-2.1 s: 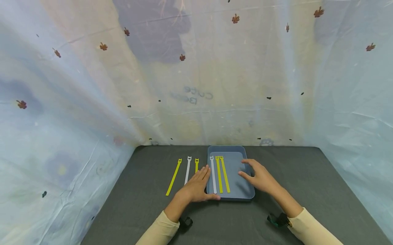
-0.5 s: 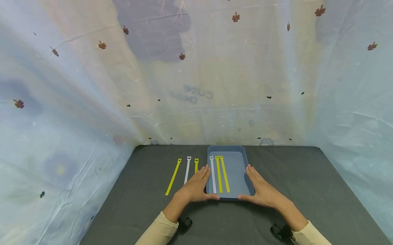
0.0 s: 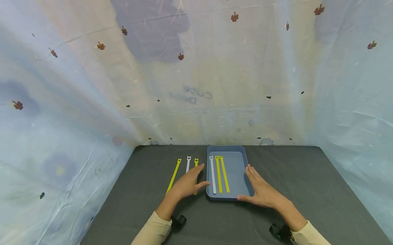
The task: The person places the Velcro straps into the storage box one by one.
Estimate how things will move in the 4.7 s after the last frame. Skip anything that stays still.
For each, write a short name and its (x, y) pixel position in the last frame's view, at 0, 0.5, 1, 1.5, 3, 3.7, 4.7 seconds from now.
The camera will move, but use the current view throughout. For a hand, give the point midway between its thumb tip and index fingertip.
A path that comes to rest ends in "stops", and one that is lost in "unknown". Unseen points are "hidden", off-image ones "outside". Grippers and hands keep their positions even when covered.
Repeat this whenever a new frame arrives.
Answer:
yellow Velcro strap: (174, 177) (174, 177) (174, 177) (174, 177) (172, 176) (172, 176) (186, 168)
left hand: (204, 175) (188, 167) (179, 166) (176, 166) (174, 170) (172, 169) (187, 158)

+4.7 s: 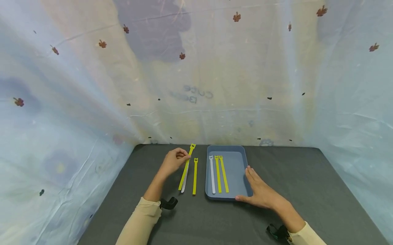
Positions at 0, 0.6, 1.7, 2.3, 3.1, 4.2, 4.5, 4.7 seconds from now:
yellow Velcro strap: (186, 167) (205, 167) (227, 168) (231, 169) (229, 171) stops
left hand: (187, 158) (204, 157) (225, 157) (229, 160) (226, 163) stops

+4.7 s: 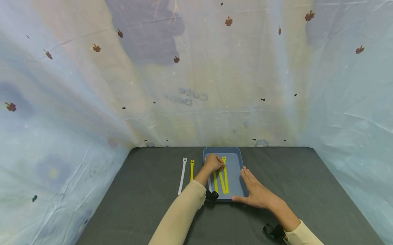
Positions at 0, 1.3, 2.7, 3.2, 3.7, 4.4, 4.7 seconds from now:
left hand: (222, 166) (198, 159) (180, 165) (180, 168) stops

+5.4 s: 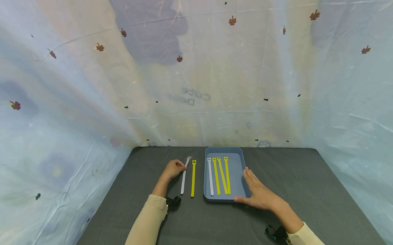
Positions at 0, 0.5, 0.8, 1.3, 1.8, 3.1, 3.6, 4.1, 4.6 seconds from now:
white Velcro strap: (184, 175) (183, 174) (185, 171) (189, 167) (197, 162) (226, 168) (232, 169) stops
left hand: (182, 169) (181, 166) (183, 163) (187, 156) (194, 152) (223, 157) (229, 159) stops

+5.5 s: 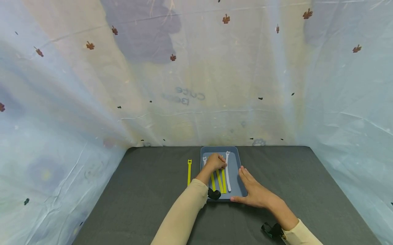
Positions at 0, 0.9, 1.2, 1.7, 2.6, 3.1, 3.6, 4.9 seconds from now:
left hand: (223, 166) (224, 166) (224, 166) (221, 162) (220, 162) (213, 158) (198, 157) (186, 170)

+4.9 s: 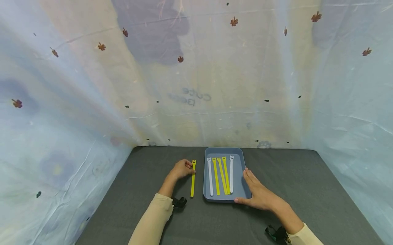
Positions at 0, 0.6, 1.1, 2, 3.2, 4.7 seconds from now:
yellow Velcro strap: (193, 179) (193, 179) (192, 176) (192, 175) (200, 167) (239, 171)
left hand: (191, 170) (191, 171) (191, 171) (190, 170) (196, 159) (230, 162)

